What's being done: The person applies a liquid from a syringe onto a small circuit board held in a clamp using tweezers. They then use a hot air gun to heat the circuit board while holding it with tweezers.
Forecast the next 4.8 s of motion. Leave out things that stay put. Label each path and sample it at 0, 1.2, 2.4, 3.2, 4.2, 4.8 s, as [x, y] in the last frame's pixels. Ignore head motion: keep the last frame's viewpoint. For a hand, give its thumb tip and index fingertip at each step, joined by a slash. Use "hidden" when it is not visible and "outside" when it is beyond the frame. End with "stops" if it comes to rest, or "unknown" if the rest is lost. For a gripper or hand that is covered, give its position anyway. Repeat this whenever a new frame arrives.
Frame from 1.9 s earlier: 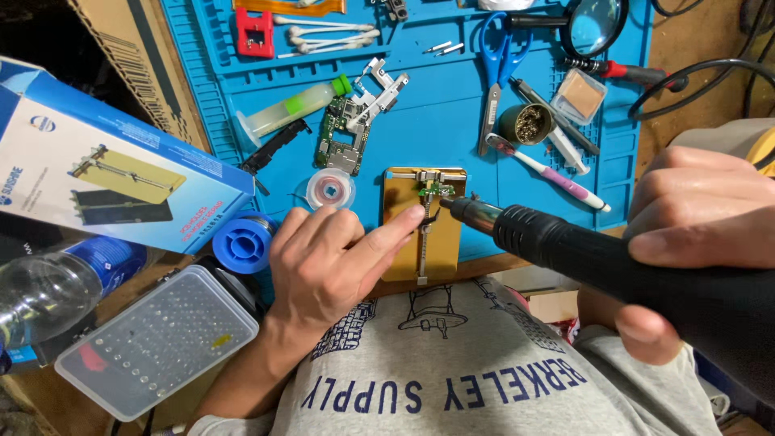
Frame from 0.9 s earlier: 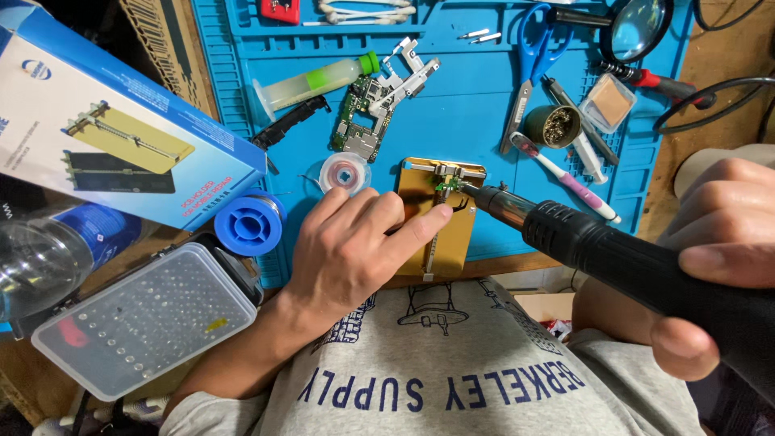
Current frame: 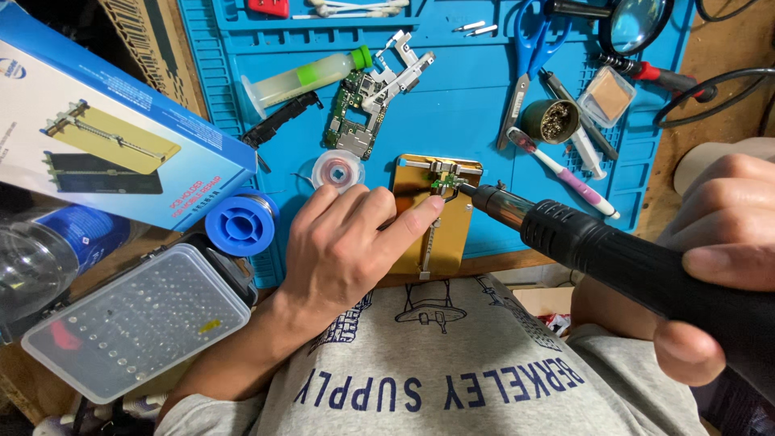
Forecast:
right hand: [696, 354]/[709, 255] [691, 362]/[705, 254] [687, 356]/[700, 257] [694, 356]/[706, 261] [703, 360]/[718, 250] [732, 356]/[720, 262]

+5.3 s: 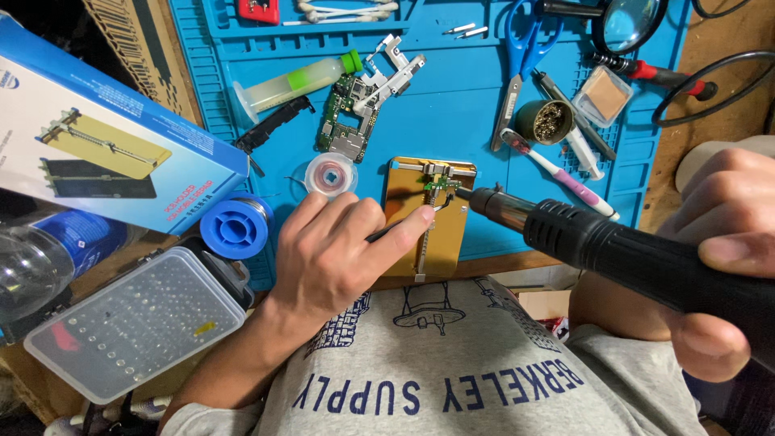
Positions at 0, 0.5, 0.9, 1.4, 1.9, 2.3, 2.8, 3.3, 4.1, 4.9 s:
black hot air gun: [630, 258] [733, 205] [761, 221] [770, 217] outside outside outside outside outside [751, 181]
black curved tweezers: [381, 234] [377, 272] [390, 277] [461, 145] [515, 75] [507, 73] [495, 74] [492, 93] [481, 188] [444, 164]
tiny silver board component: [452, 197] [462, 228] [479, 229] [489, 117] [541, 49] [532, 45] [514, 49] [542, 58] [541, 169] [493, 133]
left hand: [404, 212]/[433, 215] [415, 252]/[431, 260] [428, 243]/[444, 256] [463, 167]/[466, 144] [489, 104]/[519, 70] [497, 102]/[515, 66] [485, 103]/[504, 65] [516, 100]/[504, 87] [483, 198]/[492, 182] [457, 171]/[459, 157]
right hand: [726, 347]/[711, 250] outside/[768, 222] outside outside outside outside outside outside outside outside

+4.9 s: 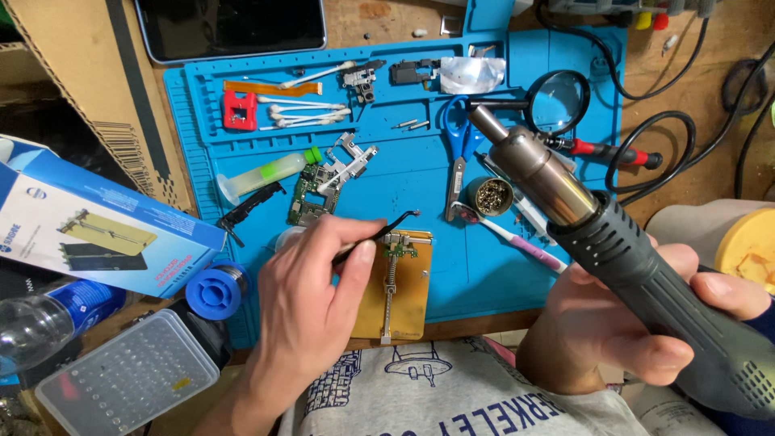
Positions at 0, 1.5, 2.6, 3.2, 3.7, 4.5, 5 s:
black hot air gun: [625, 260] [587, 294] [541, 287] [687, 234] outside outside outside
black curved tweezers: [361, 245] [440, 327] [468, 289] [521, 333] [485, 337] [471, 333] [469, 359]
left hand: [369, 251]/[378, 237] [475, 360]/[478, 304] [544, 348]/[504, 323] [589, 382]/[564, 256] [534, 353]/[528, 333] [531, 347]/[528, 331] [502, 374]/[503, 349]
right hand: [684, 348]/[666, 299] [547, 365]/[648, 356] outside [581, 402]/[600, 302] outside outside outside

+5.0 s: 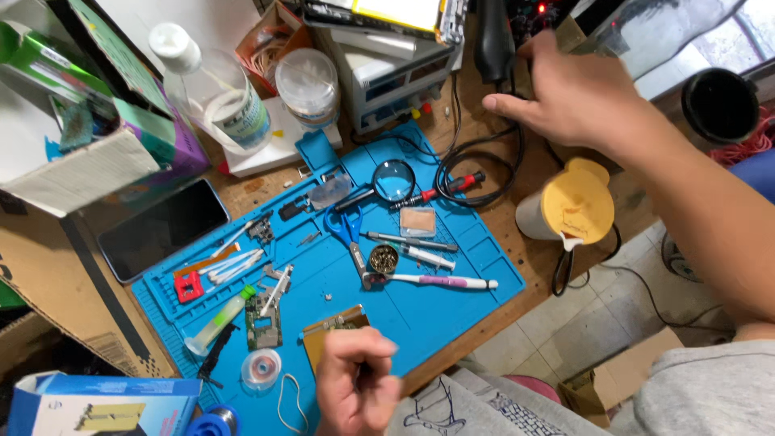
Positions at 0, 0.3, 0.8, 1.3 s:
black curved tweezers: [362, 375] outside [305, 396] [269, 374]
left hand: [391, 375]/[386, 356] [316, 425]/[348, 417] [322, 406]/[346, 352] [275, 383]/[272, 372]
right hand: [488, 106]/[532, 54] [484, 266]/[493, 223] [333, 406]/[348, 390] [401, 288]/[441, 238]

